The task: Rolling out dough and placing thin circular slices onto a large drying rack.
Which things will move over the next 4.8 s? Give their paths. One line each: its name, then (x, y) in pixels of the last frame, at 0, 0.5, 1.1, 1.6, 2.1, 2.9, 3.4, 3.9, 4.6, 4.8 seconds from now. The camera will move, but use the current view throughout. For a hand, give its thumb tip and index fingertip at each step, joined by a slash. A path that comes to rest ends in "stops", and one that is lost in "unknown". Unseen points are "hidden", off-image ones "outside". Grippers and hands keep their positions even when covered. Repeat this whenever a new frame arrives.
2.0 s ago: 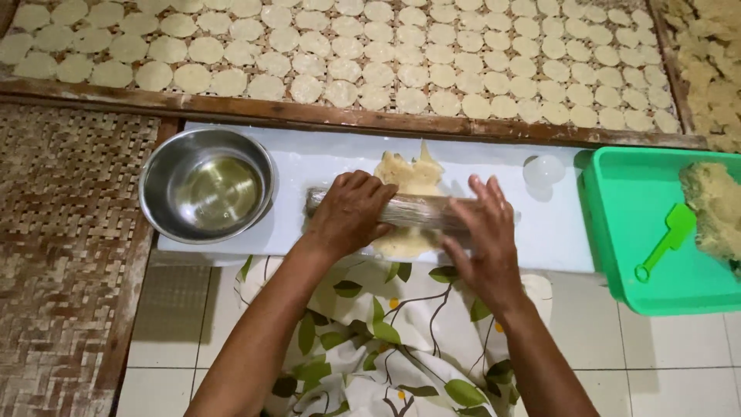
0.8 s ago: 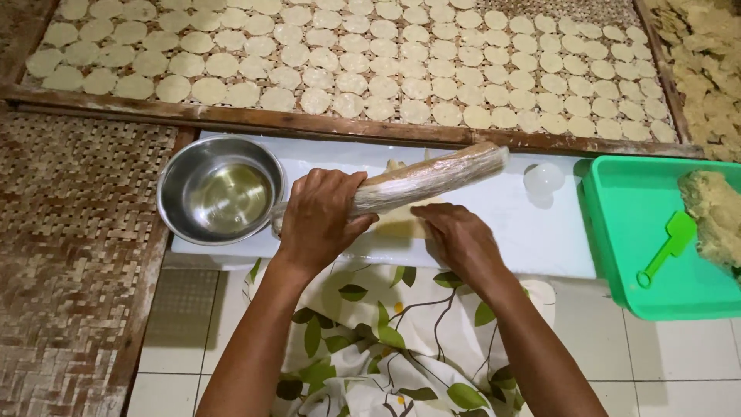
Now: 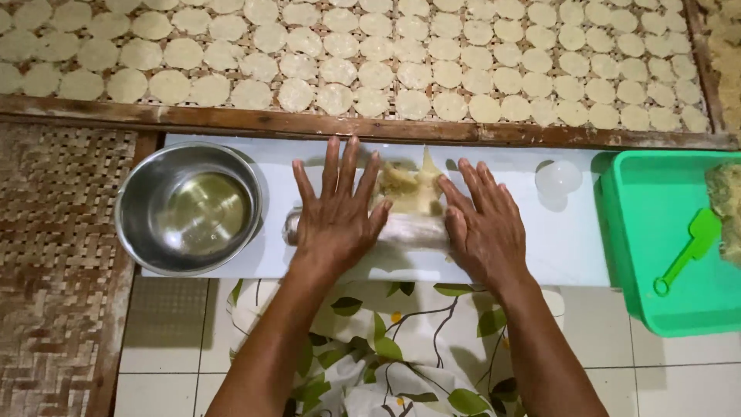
plastic-wrapped wooden rolling pin: (399, 231) (403, 222) (403, 227) (403, 240) (404, 235) (402, 219) (405, 236) (408, 257) (405, 210) (407, 225)
left hand: (385, 201)/(374, 159) (382, 188)/(380, 137) (382, 200)/(375, 151) (388, 234)/(374, 190) (391, 214)/(378, 171) (390, 199)/(365, 154) (393, 230)/(370, 190) (394, 269)/(377, 227) (390, 183)/(384, 137) (398, 217)/(382, 177)
right hand: (451, 207)/(440, 179) (457, 189)/(450, 156) (455, 199)/(445, 161) (457, 231)/(460, 191) (451, 217)/(456, 179) (456, 194)/(454, 158) (461, 228)/(457, 187) (460, 264)/(465, 224) (449, 188)/(444, 151) (453, 218)/(454, 178)

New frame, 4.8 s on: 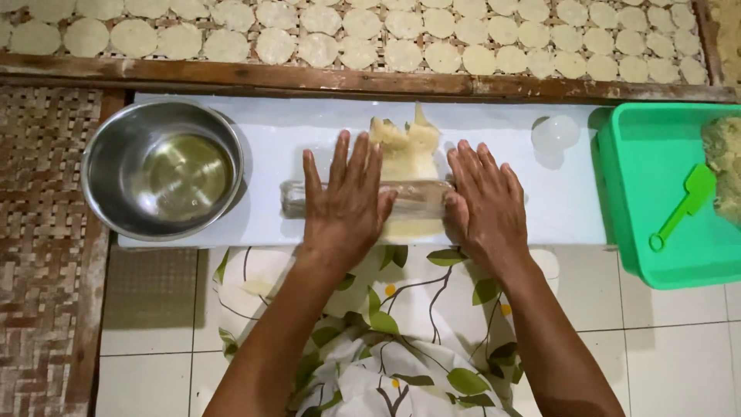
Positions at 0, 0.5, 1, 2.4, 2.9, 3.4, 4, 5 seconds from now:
plastic-wrapped wooden rolling pin: (401, 199) (403, 195) (389, 160) (404, 247) (407, 188) (407, 224) (406, 188) (403, 224)
left hand: (391, 191)/(375, 148) (381, 223)/(374, 181) (371, 195)/(345, 150) (383, 273)/(377, 229) (392, 147)/(377, 103) (383, 207)/(372, 160) (378, 145)/(372, 86) (383, 218)/(368, 171)
right hand: (448, 192)/(451, 151) (454, 216)/(464, 178) (413, 242)/(419, 234) (457, 234)/(459, 199) (460, 139)/(454, 108) (465, 197)/(458, 158) (456, 131)/(458, 92) (462, 208)/(465, 167)

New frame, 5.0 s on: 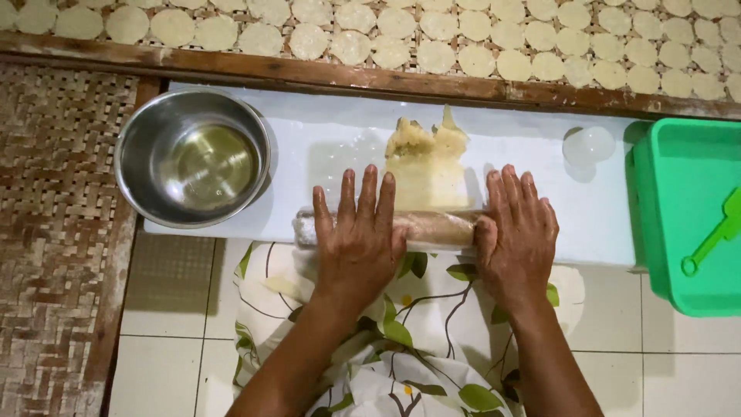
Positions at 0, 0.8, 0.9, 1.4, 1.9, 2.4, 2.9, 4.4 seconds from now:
plastic-wrapped wooden rolling pin: (421, 229) (425, 209) (423, 213) (423, 235) (428, 210) (421, 215) (421, 225) (415, 160)
left hand: (402, 221)/(389, 174) (411, 182)/(397, 131) (411, 192)/(393, 145) (410, 237)/(399, 188) (419, 184)/(406, 133) (381, 191)/(360, 154) (383, 209)/(360, 168) (343, 88)/(407, 28)
right hand: (483, 217)/(489, 174) (481, 178)/(478, 147) (479, 186)/(484, 150) (472, 244)/(491, 195) (473, 189)/(477, 153) (470, 197)/(458, 169) (470, 219)/(467, 179) (462, 96)/(472, 52)

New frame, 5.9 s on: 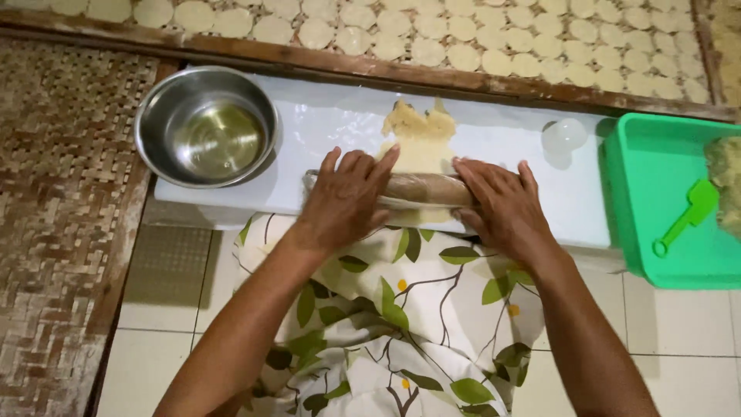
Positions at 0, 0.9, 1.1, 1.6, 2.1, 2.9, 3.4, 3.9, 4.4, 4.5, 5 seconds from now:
plastic-wrapped wooden rolling pin: (419, 191) (427, 194) (425, 183) (433, 165) (432, 202) (426, 141) (423, 176) (432, 207) (481, 199) (527, 197) (571, 193)
left hand: (386, 218)/(396, 149) (416, 209)/(399, 149) (410, 171)/(396, 121) (401, 123)/(392, 71) (398, 199)/(386, 153) (401, 91)/(390, 35) (393, 171)/(368, 124) (391, 200)/(383, 162) (377, 162)/(369, 117) (372, 155)/(365, 112) (352, 135)/(357, 96)
right hand: (460, 217)/(456, 164) (467, 197)/(473, 157) (473, 161)/(469, 131) (472, 127)/(479, 88) (475, 205)/(477, 167) (457, 98)/(462, 58) (451, 174)/(469, 134) (452, 230)/(449, 191) (496, 243)/(509, 200) (529, 244)/(553, 207) (598, 171)/(599, 132)

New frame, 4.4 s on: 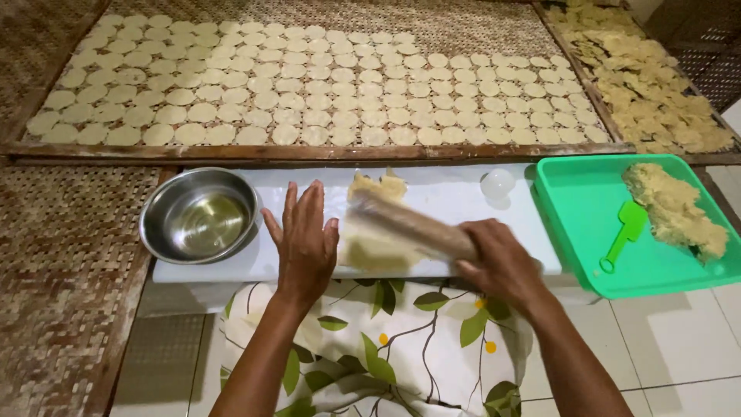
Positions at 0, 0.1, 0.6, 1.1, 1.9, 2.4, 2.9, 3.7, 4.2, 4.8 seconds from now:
plastic-wrapped wooden rolling pin: (434, 234) (472, 225) (501, 210) stops
small translucent plastic cup: (498, 183) (498, 183) (498, 183) (512, 163) (374, 209) (375, 208) (373, 208) (376, 208) (417, 169) (403, 205)
left hand: (334, 219)/(320, 186) (331, 215)/(317, 183) (314, 204)/(311, 173) stops
right hand: (458, 270)/(458, 230) (489, 266)/(498, 229) (520, 191)/(509, 162) (509, 173)/(506, 147) (376, 219)/(355, 200) (378, 216)/(358, 199) (377, 218)/(357, 199) (378, 217)/(360, 198) (413, 182)/(400, 152) (404, 216)/(388, 192)

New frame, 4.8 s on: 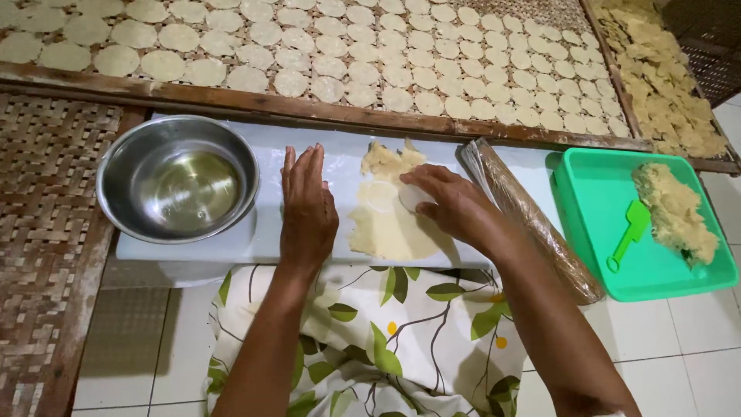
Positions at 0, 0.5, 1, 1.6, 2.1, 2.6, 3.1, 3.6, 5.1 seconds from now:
small translucent plastic cup: (415, 195) (411, 193) (411, 194) (407, 204) (378, 228) (378, 225) (377, 224) (407, 206) (412, 225)
right hand: (421, 211)/(406, 181) (420, 210)/(403, 181) (419, 214)/(403, 185) (413, 226)/(394, 190) (388, 242)/(366, 210) (386, 242)/(366, 211) (386, 240)/(365, 207) (416, 225)/(404, 188) (420, 245)/(403, 212)

